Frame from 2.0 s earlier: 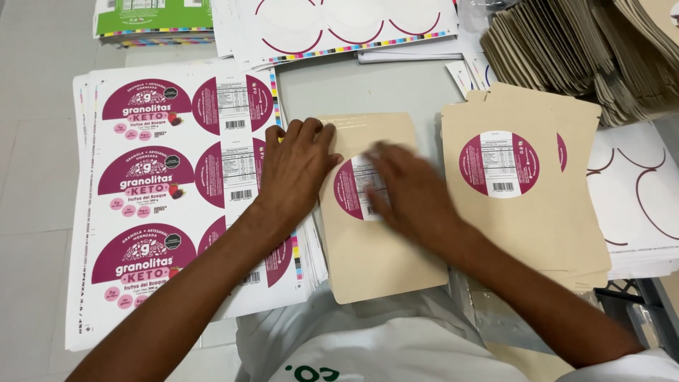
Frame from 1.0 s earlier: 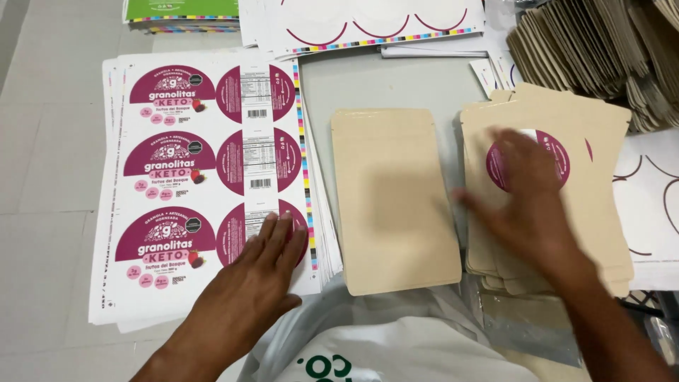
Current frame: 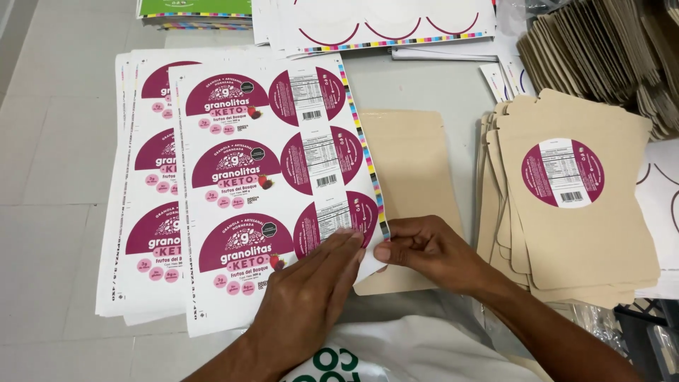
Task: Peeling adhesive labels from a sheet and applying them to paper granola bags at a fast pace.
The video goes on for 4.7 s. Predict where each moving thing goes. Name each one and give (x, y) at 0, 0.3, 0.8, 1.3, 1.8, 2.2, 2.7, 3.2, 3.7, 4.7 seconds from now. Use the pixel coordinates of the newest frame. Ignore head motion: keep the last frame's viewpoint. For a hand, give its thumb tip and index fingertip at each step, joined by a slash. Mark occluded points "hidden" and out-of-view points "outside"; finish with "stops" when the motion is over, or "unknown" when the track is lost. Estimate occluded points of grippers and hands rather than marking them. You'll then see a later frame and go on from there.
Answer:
sheet of magenta granola labels: (276, 189) (293, 187) (299, 180) (310, 192) (331, 173) (324, 181) (327, 192) (348, 106) (390, 6) (388, 24)
round magenta nutrition label: (335, 225) (319, 199) (477, 366) stops
round magenta nutrition label: (321, 160) (330, 138) (338, 152) (351, 164) (346, 368) (349, 364) stops
round magenta nutrition label: (307, 97) (310, 89) (310, 93) (337, 103) (357, 94) (368, 75) (374, 99) (158, 4) (192, 53) (395, 182)
left hand: (356, 268)/(361, 240) (285, 191)/(295, 185) (405, 281)/(415, 244) (330, 174)/(336, 158) outside/(348, 342) (379, 118)/(374, 102) (365, 116)/(367, 106) outside (102, 43)/(129, 52) (366, 161)/(357, 170)
right hand: (376, 253)/(353, 240) (402, 240)/(385, 240) (381, 180)/(369, 171) (384, 205)/(367, 193) (404, 140)/(392, 141) (389, 133)/(382, 104) (382, 138)/(372, 116) (438, 75)/(433, 70) (418, 33)/(423, 36) (414, 154)/(421, 162)

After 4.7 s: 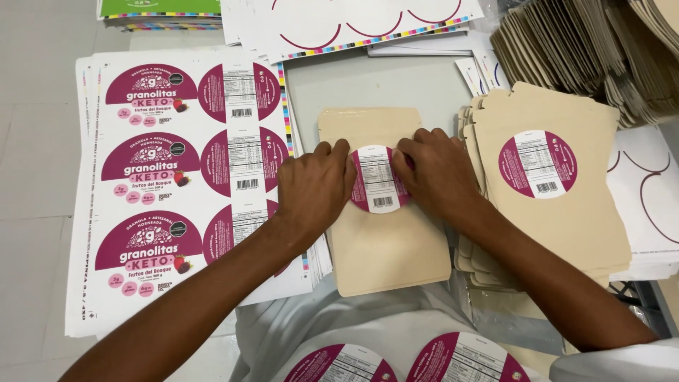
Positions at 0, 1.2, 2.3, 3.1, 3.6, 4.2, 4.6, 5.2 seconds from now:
kraft paper pouch: (382, 202) (241, 173) (241, 173) (241, 173) hidden hidden hidden hidden
kraft paper pouch: hidden (380, 202) (380, 202) (386, 203) (254, 183) (243, 179) stops
round magenta nutrition label: (469, 361) (469, 361) (469, 361) (469, 361) (469, 361) (465, 370) (469, 370) (392, 215)
round magenta nutrition label: (342, 366) (342, 366) (379, 182) (378, 180) (244, 159) (232, 155) stops
round magenta nutrition label: (377, 179) (233, 152) (233, 153) (233, 153) hidden hidden hidden hidden
left hand: (346, 161)/(337, 169) (301, 250)/(286, 261) (353, 148)/(346, 152) (351, 131)/(345, 119) (244, 114)/(244, 121) (455, 353)/(439, 352) (445, 350)/(441, 348) (358, 178)/(357, 186)
right hand: (394, 152)/(401, 159) (378, 221)/(371, 182) (405, 158)/(414, 176) (397, 240)/(393, 201) (401, 212)/(385, 189) (388, 217)/(375, 189) (414, 279)/(414, 291) (422, 180)/(411, 209)

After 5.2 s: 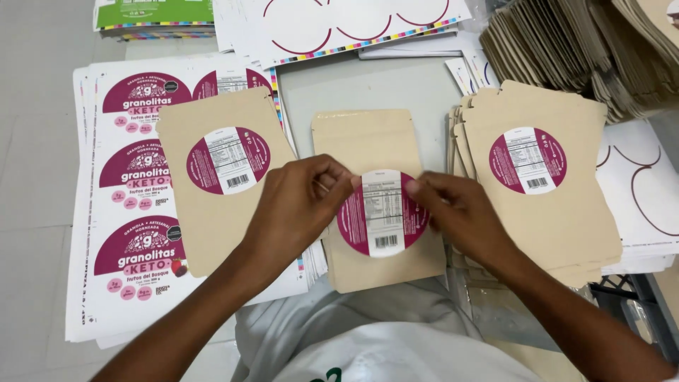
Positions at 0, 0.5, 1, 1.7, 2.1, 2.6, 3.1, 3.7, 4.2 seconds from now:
kraft paper pouch: (236, 183) (236, 183) (236, 183) (204, 215) hidden hidden hidden hidden hidden
kraft paper pouch: (376, 199) (376, 199) (376, 199) (265, 182) (340, 134) (546, 162) (537, 163) stops
sheet of magenta granola labels: (143, 195) (143, 195) (143, 195) (143, 195) (143, 195) (190, 190) (192, 195) (238, 196) (247, 202)
round magenta nutrition label: (383, 213) (368, 177) (367, 178) (251, 161) (326, 115) (532, 145) (525, 144) stops
round magenta nutrition label: (228, 160) (228, 160) (228, 160) (194, 174) hidden hidden hidden hidden hidden
round magenta nutrition label: hidden hidden hidden hidden (243, 242) (243, 242) (261, 228) (295, 185) (427, 355)
round magenta nutrition label: hidden hidden hidden hidden (236, 169) (236, 169) (241, 163) (288, 151) (285, 167)
round magenta nutrition label: (232, 83) (232, 83) (232, 83) (232, 83) (232, 83) (232, 83) (228, 99) (253, 99) (262, 115)
left hand: (351, 178)/(351, 187) (343, 152)/(339, 147) (334, 140)/(331, 119) (167, 140)/(149, 135) (244, 199)/(229, 147) (286, 309)/(289, 248) (290, 273)/(277, 240) (292, 244)/(281, 257) (328, 199)/(317, 171)
right hand: (415, 179)/(405, 208) (382, 148)/(394, 156) (366, 244)/(356, 205) (303, 148)/(314, 150) (394, 118)/(407, 80) (552, 141)/(574, 112) (298, 252)/(281, 244) (380, 242)/(369, 242) (328, 188)/(315, 176)

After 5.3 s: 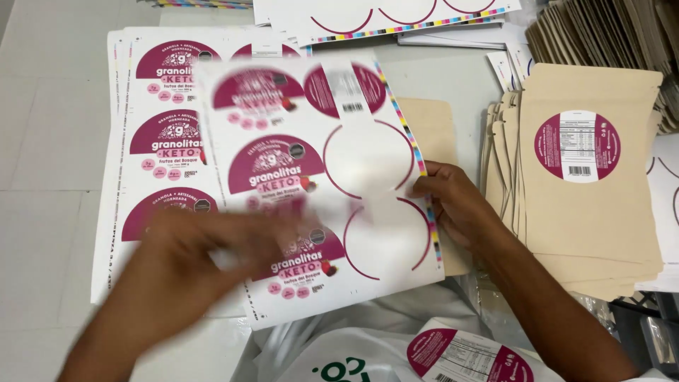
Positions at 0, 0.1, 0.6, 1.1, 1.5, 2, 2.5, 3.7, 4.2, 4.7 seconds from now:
kraft paper pouch: (433, 149) (433, 149) (433, 149) (433, 149) (433, 149) (433, 149) (433, 149) (409, 183) (248, 156) (248, 156)
sheet of magenta granola labels: (320, 180) (325, 181) (325, 187) (325, 206) (321, 170) outside outside stops
round magenta nutrition label: (308, 228) (367, 363) (344, 370) (344, 370) (344, 370) (344, 370) (344, 370) (344, 370) (354, 374) (331, 273)
round magenta nutrition label: (345, 91) (348, 95) (354, 79) (381, 103) (292, 21) (214, 30) (406, 187) (401, 158) (239, 132) (239, 132)
left hand: (289, 250)/(301, 237) (337, 363)/(341, 380) (359, 180)/(369, 105) (372, 139)/(371, 117) (221, 18)/(222, 52) (127, 6)/(157, 23) (382, 173)/(361, 165) (364, 106)/(358, 91) (327, 298)/(314, 305) (286, 221)/(297, 230)
right hand: (409, 194)/(393, 182) (410, 175)/(391, 166) (385, 129)/(371, 111) (389, 141)/(374, 127) (400, 138)/(431, 160) (439, 7)/(430, 31) (441, 155)/(431, 184) (420, 208)/(423, 178) (376, 348)/(349, 349) (371, 327)/(364, 332)

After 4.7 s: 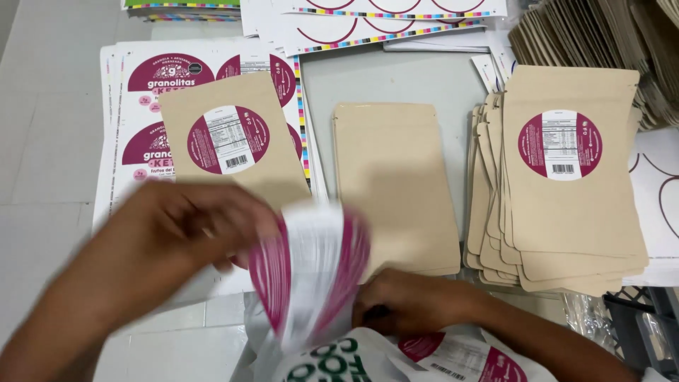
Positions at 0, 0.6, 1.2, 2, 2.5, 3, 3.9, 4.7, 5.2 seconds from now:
kraft paper pouch: (396, 188) (396, 188) (396, 188) (259, 171) (252, 172) (252, 172) (252, 172) (228, 185) hidden
kraft paper pouch: hidden hidden hidden (397, 189) (397, 189) (397, 189) (397, 189) (293, 167) (373, 117)
round magenta nutrition label: (465, 359) (465, 359) (465, 359) (465, 359) (466, 350) (431, 224) (386, 173) (280, 140) (363, 96)
round magenta nutrition label: (310, 271) (389, 167) (386, 166) (246, 149) (242, 149) (242, 149) (242, 149) (215, 153) hidden
left hand: (272, 224)/(283, 232) (363, 135)/(360, 141) (351, 130)/(344, 111) (220, 108)/(216, 68) (433, 304)/(437, 312) (376, 192)/(386, 201) (355, 137)/(350, 116) (181, 119)/(149, 103) (274, 184)/(249, 122)
right hand: (362, 326)/(355, 332) (419, 142)/(418, 171) (397, 156)/(402, 135) (431, 192)/(423, 183) (442, 312)/(437, 322) (484, 160)/(438, 202) (382, 174)/(384, 151) (329, 142)/(328, 133) (432, 108)/(445, 75)

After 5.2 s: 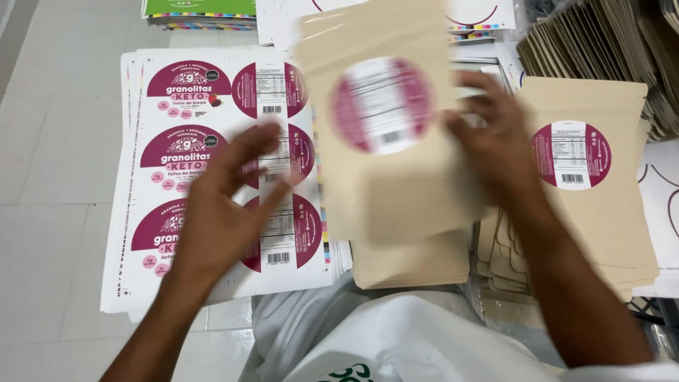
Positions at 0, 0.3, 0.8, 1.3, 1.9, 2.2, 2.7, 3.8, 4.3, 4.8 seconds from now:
kraft paper pouch: (390, 125) (580, 168) stops
sheet of magenta granola labels: (221, 170) (227, 173) (245, 175) (266, 179) (293, 179) (294, 184) (300, 161) (320, 180) (397, 3) outside
round magenta nutrition label: (382, 105) (569, 146) (570, 151) stops
round magenta nutrition label: (279, 231) (279, 231) (300, 215) (323, 212) (483, 364) (476, 347) stops
round magenta nutrition label: (278, 155) (278, 155) (286, 146) (309, 154) (330, 146) (332, 153) (300, 131) (351, 350) stops
round magenta nutrition label: (269, 89) (269, 89) (275, 86) (291, 92) (298, 89) (308, 103) (325, 50) (342, 51) (174, 21) (401, 178)
left hand: (296, 189)/(272, 129) (313, 295)/(320, 224) (345, 276)/(342, 260) (329, 242)/(335, 223) (440, 380)/(477, 352) (371, 182)/(361, 159) (275, 161)/(282, 169) (302, 50)/(313, 50) outside/(117, 72) (406, 229)/(385, 144)
right hand: (446, 118)/(458, 86) (624, 160)/(642, 135) (374, 225)/(347, 238) (367, 243)/(348, 239) (389, 174)/(380, 176) (369, 174)/(359, 166) (391, 182)/(383, 177) (376, 121)/(360, 112) (432, 30)/(429, 30) (425, 147)/(424, 178)

